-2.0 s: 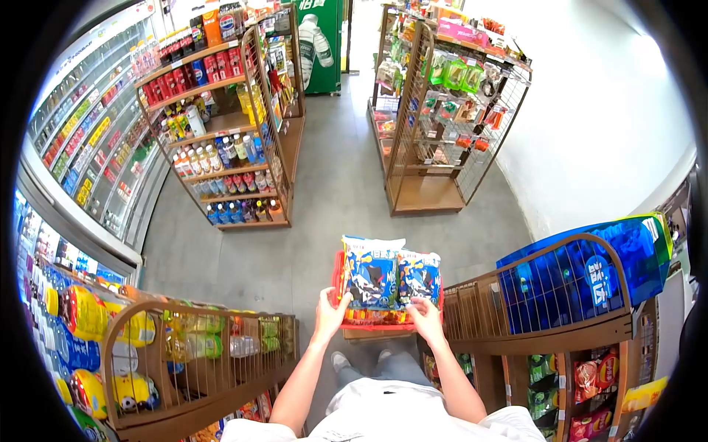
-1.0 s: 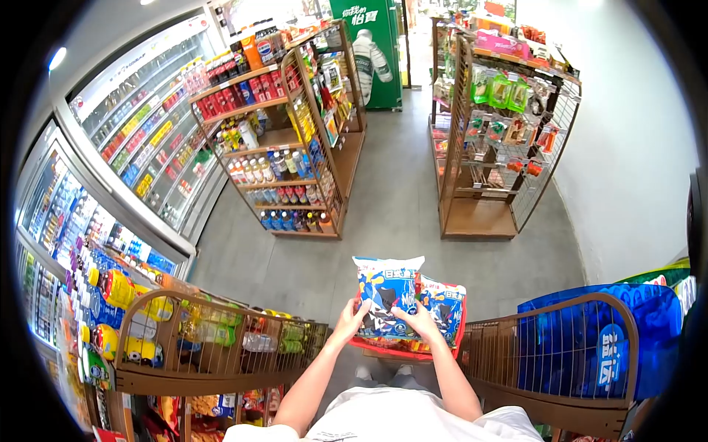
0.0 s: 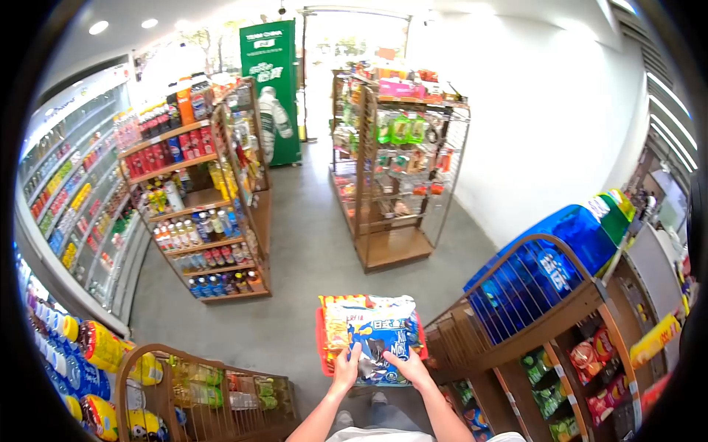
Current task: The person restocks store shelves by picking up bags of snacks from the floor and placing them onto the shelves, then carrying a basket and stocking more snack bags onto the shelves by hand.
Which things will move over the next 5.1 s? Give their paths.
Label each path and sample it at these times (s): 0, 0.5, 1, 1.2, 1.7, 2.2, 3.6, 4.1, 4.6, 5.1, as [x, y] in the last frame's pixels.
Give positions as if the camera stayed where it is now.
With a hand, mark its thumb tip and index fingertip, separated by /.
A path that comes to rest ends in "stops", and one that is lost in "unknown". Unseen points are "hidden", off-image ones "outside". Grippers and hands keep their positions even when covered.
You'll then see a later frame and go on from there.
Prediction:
blue Oishi fish snack bag: [381, 347] [460, 389] outside outside outside outside outside [518, 441] [530, 428] [541, 418]
left hand: [357, 344]/[359, 346] [435, 384]/[434, 388] outside/[498, 441] outside outside outside [495, 438]/[502, 434] [501, 439]/[509, 431] [522, 426]/[522, 419] [525, 422]/[533, 412]
right hand: [385, 354]/[390, 346] [459, 406]/[468, 394] outside outside outside outside outside outside [526, 432]/[530, 429] [541, 423]/[544, 421]

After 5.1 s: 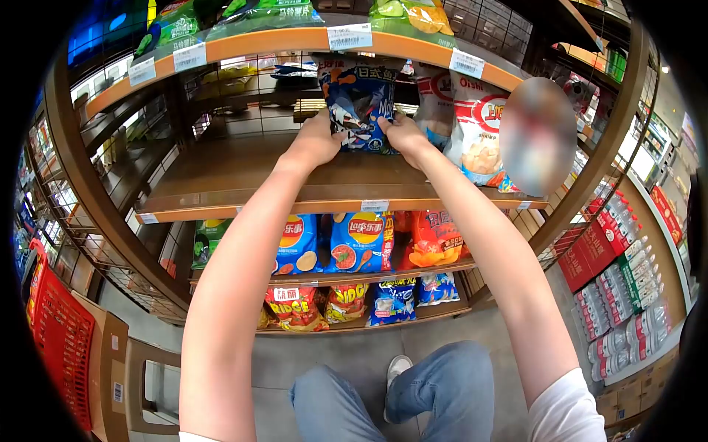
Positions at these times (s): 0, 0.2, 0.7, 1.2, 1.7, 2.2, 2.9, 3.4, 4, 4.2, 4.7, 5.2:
blue Oishi fish snack bag: hidden hidden hidden hidden hidden hidden hidden hidden [247, 301] [266, 298] [274, 304] [278, 311]
left hand: [345, 135]/[331, 116] [343, 140]/[332, 116] [345, 138]/[322, 121] [273, 295]/[266, 284] [116, 391]/[118, 390] unknown
right hand: [376, 117]/[383, 121] [377, 117]/[386, 121] [388, 114]/[394, 117] [298, 272]/[293, 267] [178, 364]/[171, 361] [105, 435]/[95, 421] [116, 431]/[100, 412] [146, 329]/[142, 313] [277, 332]/[273, 271] [301, 332]/[292, 268] [327, 345]/[314, 270] [334, 357]/[322, 274]

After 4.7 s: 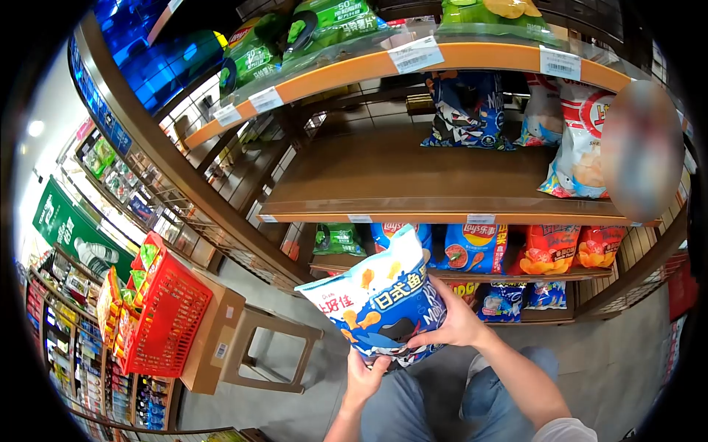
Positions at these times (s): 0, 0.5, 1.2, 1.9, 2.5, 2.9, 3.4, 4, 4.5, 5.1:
blue Oishi fish snack bag: [376, 301] [378, 307] [452, 170] [480, 128] [488, 137] stops
left hand: [388, 357]/[375, 332] [388, 353]/[379, 336] [398, 205]/[401, 180] [447, 156]/[440, 155] [444, 161]/[431, 136] [343, 291]/[348, 281] [290, 366]/[298, 362] [275, 389]/[282, 384] [170, 343]/[174, 336] [152, 365]/[157, 358]
right hand: [410, 347]/[416, 275] [412, 358]/[421, 281] [482, 208]/[491, 152] [494, 157]/[517, 126] [428, 289]/[432, 277] [397, 295]/[404, 282] [314, 325]/[326, 321] [313, 356]/[319, 351] [224, 330]/[229, 321] [112, 301]/[116, 288]

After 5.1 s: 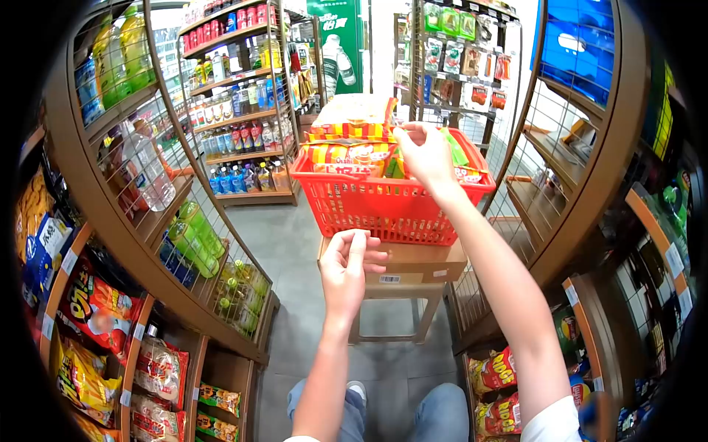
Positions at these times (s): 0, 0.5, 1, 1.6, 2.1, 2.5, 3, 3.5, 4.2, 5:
yellow Oishi prawn crackers bag: [353, 117] [352, 116] [360, 87] [465, 250] [487, 278] [495, 282] [506, 308] [562, 396] [644, 336] [655, 333]
left hand: [360, 233]/[370, 235] [320, 239]/[328, 240] [334, 249]/[337, 250] [443, 293]/[426, 255] [453, 296]/[454, 286] [453, 290]/[459, 285] [473, 349]/[476, 311] [563, 352]/[563, 333] [636, 335]/[639, 319] [648, 327]/[641, 315]
right hand: [396, 130]/[408, 127] [366, 122]/[389, 126] [389, 104]/[395, 96] [489, 309]/[497, 295] [490, 315]/[498, 292] [494, 316]/[503, 297] [506, 354]/[531, 329] [585, 405]/[614, 383] [646, 366]/[657, 358] [644, 357]/[655, 354]

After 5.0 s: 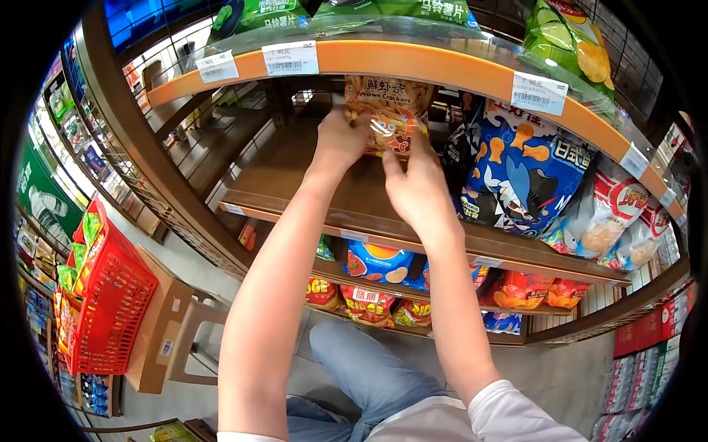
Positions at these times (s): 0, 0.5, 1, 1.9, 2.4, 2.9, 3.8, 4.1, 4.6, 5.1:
yellow Oishi prawn crackers bag: [386, 110] [402, 117] [400, 121] [390, 118] stops
yellow Oishi prawn crackers bag: [69, 323] [69, 323] [69, 323] [69, 323] [69, 323] [69, 323] [69, 327] [56, 322] hidden [139, 343]
left hand: [371, 117]/[354, 117] [378, 128]/[362, 120] [369, 139]/[356, 126] [393, 199]/[401, 181] [179, 302]/[175, 290] [104, 351]/[104, 347] [110, 370]/[112, 368] [110, 374]/[112, 373] [97, 388]/[100, 372] [128, 379]/[135, 339]
right hand: [387, 148]/[412, 123] [394, 163]/[433, 142] [402, 168]/[440, 137] [437, 213]/[438, 180] [236, 253]/[227, 231] [128, 315]/[124, 306] [60, 297]/[59, 294] [40, 281]/[41, 278] unknown

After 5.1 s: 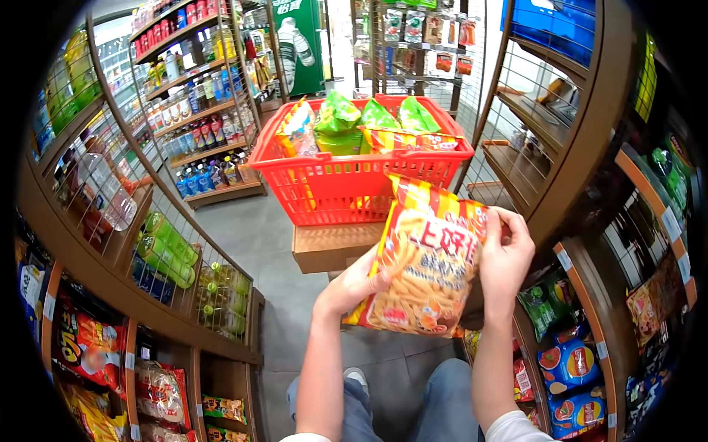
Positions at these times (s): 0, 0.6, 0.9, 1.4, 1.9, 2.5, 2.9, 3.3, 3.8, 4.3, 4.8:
yellow Oishi prawn crackers bag: [426, 260] [443, 251] [441, 244] [438, 246] [438, 249] [454, 249] [474, 261] [523, 311] [622, 332] [645, 330] [646, 334]
left hand: [389, 275]/[404, 244] [414, 264]/[409, 229] [410, 258]/[403, 222] unknown
right hand: [492, 212]/[490, 214] [451, 275]/[471, 232] [446, 259]/[462, 233] [440, 264]/[460, 236] [446, 262]/[459, 240] [464, 259]/[472, 241] [475, 285]/[495, 259] [558, 354]/[611, 298] [612, 370]/[636, 351] [650, 341]/[657, 339] [658, 340]/[661, 340]

